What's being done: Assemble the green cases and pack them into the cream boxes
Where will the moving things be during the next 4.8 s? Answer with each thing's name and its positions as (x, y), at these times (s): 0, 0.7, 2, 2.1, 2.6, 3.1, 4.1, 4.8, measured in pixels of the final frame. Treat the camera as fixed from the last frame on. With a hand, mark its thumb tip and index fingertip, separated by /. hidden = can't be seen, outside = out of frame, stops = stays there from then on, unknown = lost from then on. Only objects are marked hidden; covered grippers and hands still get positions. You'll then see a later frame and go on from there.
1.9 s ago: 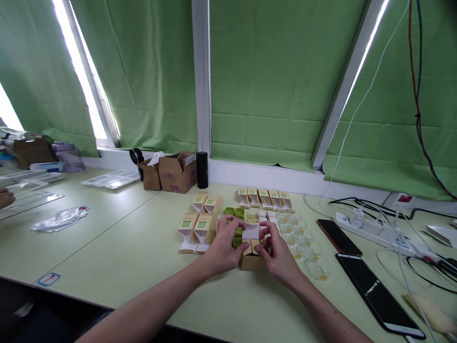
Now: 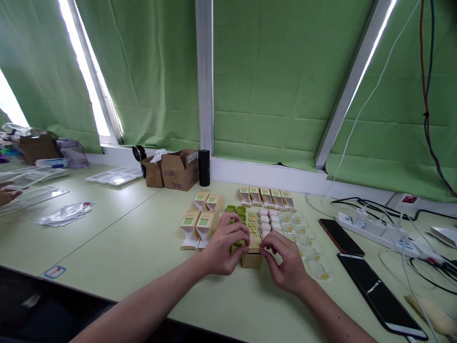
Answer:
small cream cardboard box: (252, 254) (252, 252) (252, 252) (252, 252) (252, 253) (256, 253) (261, 253) (237, 184)
left hand: (246, 247)/(248, 249) (243, 250)/(247, 254) (242, 241)/(246, 245) (241, 237)/(244, 242) (240, 237)/(246, 239) (238, 239)/(246, 242) (256, 263)/(268, 234) (235, 188)/(241, 176)
right hand: (264, 250)/(263, 253) (265, 252)/(264, 257) (265, 256)/(260, 253) (265, 257)/(259, 248) (266, 252)/(263, 239) (272, 254)/(262, 235) (279, 232)/(276, 226) (277, 233)/(275, 227)

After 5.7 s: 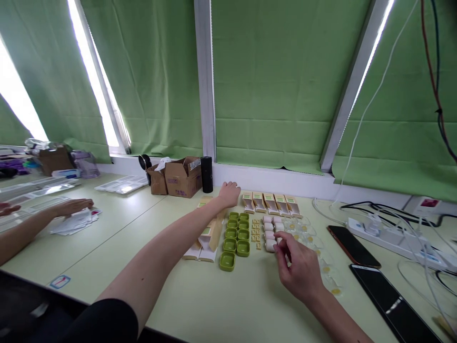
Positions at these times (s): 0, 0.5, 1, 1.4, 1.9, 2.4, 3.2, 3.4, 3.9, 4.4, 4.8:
green plastic case: (227, 261) (227, 261) (227, 261) (227, 261) (229, 263) (245, 257) (265, 242) (265, 242) (265, 240) (264, 245) (258, 240)
left hand: (234, 201)/(238, 194) (239, 203)/(238, 196) (238, 199)/(236, 193) (231, 198)/(236, 195) (224, 269)/(225, 264) (239, 261)/(237, 270) (254, 246)/(263, 232) (254, 243)/(262, 230) (254, 239)/(260, 232) (253, 247)/(265, 234) (256, 245)/(261, 229)
right hand: (278, 247)/(274, 238) (275, 249)/(270, 239) (274, 250)/(268, 241) (273, 251)/(268, 245) (269, 255)/(265, 247) (260, 267)/(255, 247) (273, 250)/(273, 232) (273, 246)/(271, 232) (267, 251)/(266, 232) (266, 251)/(265, 239) (268, 250)/(263, 240)

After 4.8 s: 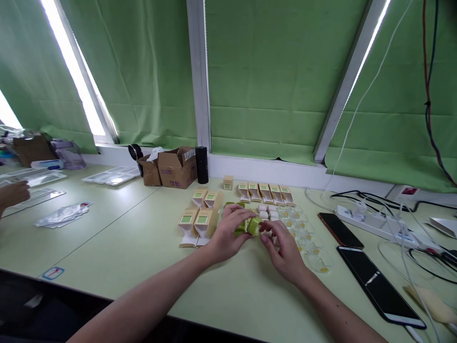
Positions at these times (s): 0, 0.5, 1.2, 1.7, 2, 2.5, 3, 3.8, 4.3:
green plastic case: (253, 227) (245, 213) (244, 211) (246, 213) (247, 214) (248, 216) (250, 218) (250, 223) (251, 224)
small yellow plastic clip: hidden hidden hidden (260, 230) (266, 213) (262, 214) (262, 221) hidden hidden
left hand: (251, 232)/(257, 217) (248, 221)/(246, 203) (247, 220)/(245, 202) (249, 222)/(245, 204) (249, 224)/(246, 206) (250, 224)/(246, 207) (251, 228)/(249, 209) (255, 236)/(255, 215) (256, 237)/(255, 217)
right hand: (263, 236)/(259, 227) (260, 244)/(254, 241) (263, 235)/(259, 238) (266, 229)/(258, 228) (265, 212)/(262, 216) (265, 216)/(264, 216) (262, 223)/(260, 219) (263, 225)/(256, 222) (262, 224)/(256, 223)

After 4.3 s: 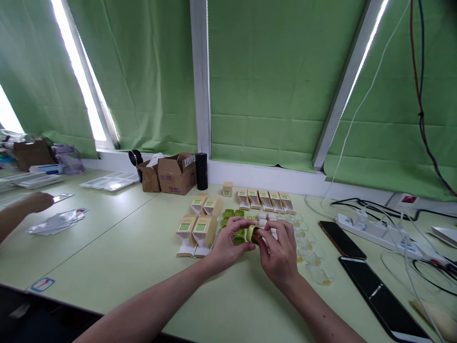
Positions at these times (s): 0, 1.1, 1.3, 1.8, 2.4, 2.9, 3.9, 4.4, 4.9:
left hand: (256, 247)/(255, 225) (251, 238)/(250, 219) (246, 229)/(247, 227) (247, 231)/(246, 234) (247, 231)/(246, 234) (247, 230)/(245, 234) (244, 228)/(244, 231) (239, 223)/(240, 222) (245, 238)/(249, 219)
right hand: (262, 234)/(256, 233) (260, 240)/(257, 220) stops

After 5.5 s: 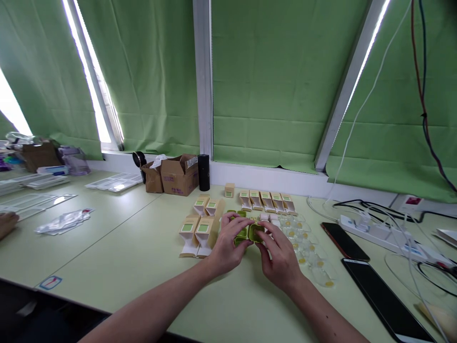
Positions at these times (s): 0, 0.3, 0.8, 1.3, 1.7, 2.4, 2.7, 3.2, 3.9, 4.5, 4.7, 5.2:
green plastic case: (255, 232) (255, 232) (255, 232) (255, 231) (255, 229) (253, 226) (254, 234) (258, 230) (255, 231) (245, 217) stops
left hand: (249, 239)/(256, 224) (249, 238)/(256, 224) (250, 238)/(255, 223) (251, 238)/(255, 222) (252, 237)/(253, 220) (250, 228)/(247, 229) (250, 228)/(245, 239) (247, 236)/(250, 223) (252, 241)/(255, 224) (243, 219)/(242, 211) stops
right hand: (261, 242)/(253, 231) (262, 242)/(253, 230) (262, 242)/(253, 232) (262, 241)/(251, 232) (261, 243)/(258, 228) (264, 243)/(257, 227) (262, 242)/(255, 227) (262, 239)/(261, 223) (269, 233)/(266, 219) (277, 243)/(273, 235) (285, 248)/(280, 241) (286, 248)/(281, 245)

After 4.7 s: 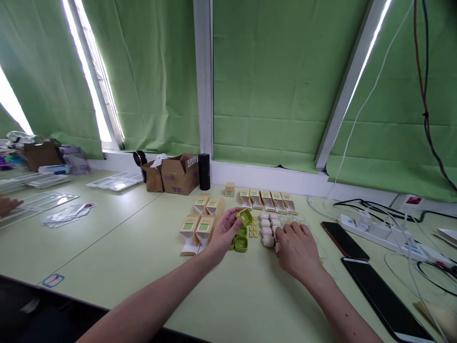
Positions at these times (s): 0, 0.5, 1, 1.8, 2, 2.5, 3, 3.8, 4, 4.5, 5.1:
green plastic case: (246, 217) (245, 218) (244, 219) (244, 220) (245, 220) (246, 222) (247, 225) (250, 225) (249, 224) (245, 221) (246, 228)
white rounded plastic insert: (277, 247) (277, 247) (265, 226) (263, 220) (262, 222) (257, 225) (256, 228) (257, 227) (257, 226) (251, 226) (251, 232)
left hand: (243, 219)/(242, 211) (241, 219)/(243, 210) (240, 218)/(244, 212) (240, 218)/(245, 213) (242, 217)/(245, 212) (246, 222)/(248, 214) (249, 226)/(249, 216) (255, 235)/(249, 219) (252, 237)/(250, 215) (250, 227)/(249, 212) (252, 230)/(255, 219)
right hand: (285, 247)/(280, 241) (286, 247)/(281, 244) (270, 228)/(266, 223) (261, 222)/(261, 213) (260, 222)/(258, 215) (256, 226)/(255, 221) (253, 227)/(252, 226) (255, 225)/(254, 221) (256, 223)/(254, 222) (250, 228)/(254, 220) (253, 236)/(247, 223)

